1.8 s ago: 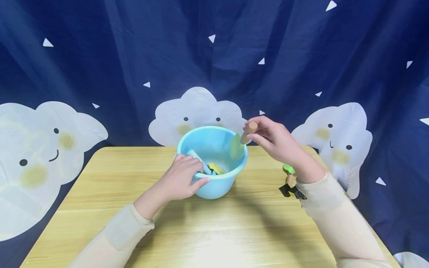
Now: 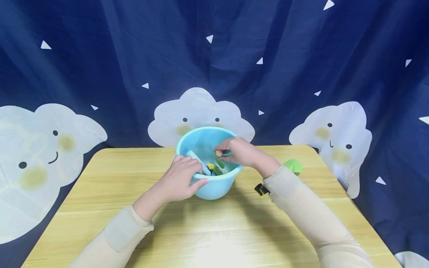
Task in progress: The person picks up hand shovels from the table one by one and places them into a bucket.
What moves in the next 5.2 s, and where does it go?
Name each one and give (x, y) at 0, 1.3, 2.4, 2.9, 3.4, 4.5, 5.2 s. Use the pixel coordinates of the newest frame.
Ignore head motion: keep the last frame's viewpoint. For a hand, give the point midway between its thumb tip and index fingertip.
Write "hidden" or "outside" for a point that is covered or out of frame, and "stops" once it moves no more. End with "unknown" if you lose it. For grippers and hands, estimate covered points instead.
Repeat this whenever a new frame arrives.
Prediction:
narrow green hand shovel with wooden handle: (221, 161) (221, 165) (220, 170) stops
right hand: (220, 158) (221, 163) (220, 171) (220, 173) (220, 175) stops

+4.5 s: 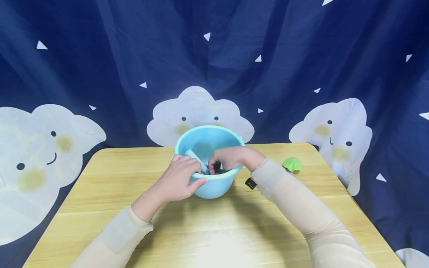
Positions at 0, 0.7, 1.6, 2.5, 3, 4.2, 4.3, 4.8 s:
right hand: (219, 174) (215, 174) (226, 162) (260, 159) (278, 170) (291, 186) (290, 187) (290, 190)

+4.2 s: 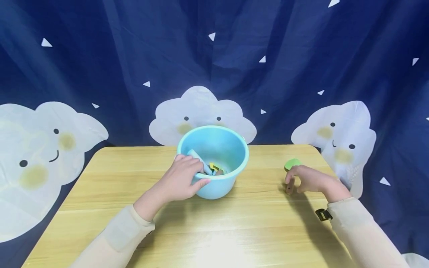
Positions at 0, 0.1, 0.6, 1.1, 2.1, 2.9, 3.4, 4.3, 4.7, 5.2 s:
wide green hand shovel with wooden handle: (292, 174) (292, 174) (292, 174) (293, 174) (291, 173) (291, 172) (289, 172) (278, 175) (275, 173) (271, 172)
right hand: (293, 188) (293, 189) (293, 192) (291, 192) (289, 191) (289, 189) (287, 187) (276, 179) (272, 176) (267, 174)

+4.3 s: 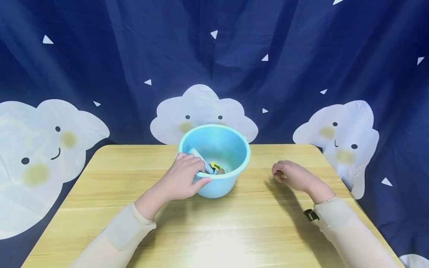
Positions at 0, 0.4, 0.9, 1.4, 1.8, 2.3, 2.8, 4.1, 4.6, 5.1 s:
wide green hand shovel with wooden handle: (282, 176) (278, 174) (275, 172) (273, 173) (268, 172) (268, 169) (262, 169) (258, 170) (258, 169) (261, 163)
right hand: (277, 178) (273, 176) (269, 173) (266, 171) (264, 169) (261, 166) (258, 163) (257, 161) (259, 159) (263, 152)

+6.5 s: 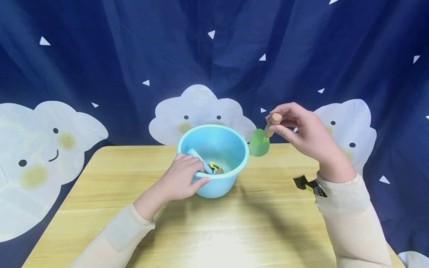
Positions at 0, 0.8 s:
wide green hand shovel with wooden handle: (265, 135) (257, 129)
right hand: (273, 124) (267, 118)

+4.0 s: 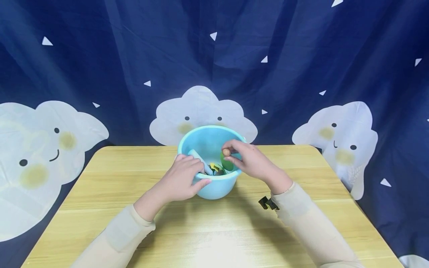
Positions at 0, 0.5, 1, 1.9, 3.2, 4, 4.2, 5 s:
wide green hand shovel with wooden handle: (227, 159) (227, 162) (226, 164) (224, 169) (223, 171) (222, 171) (223, 171) (219, 173)
right hand: (223, 157) (223, 159) (222, 162) (221, 171) (221, 176) (222, 177) (221, 177) (226, 166)

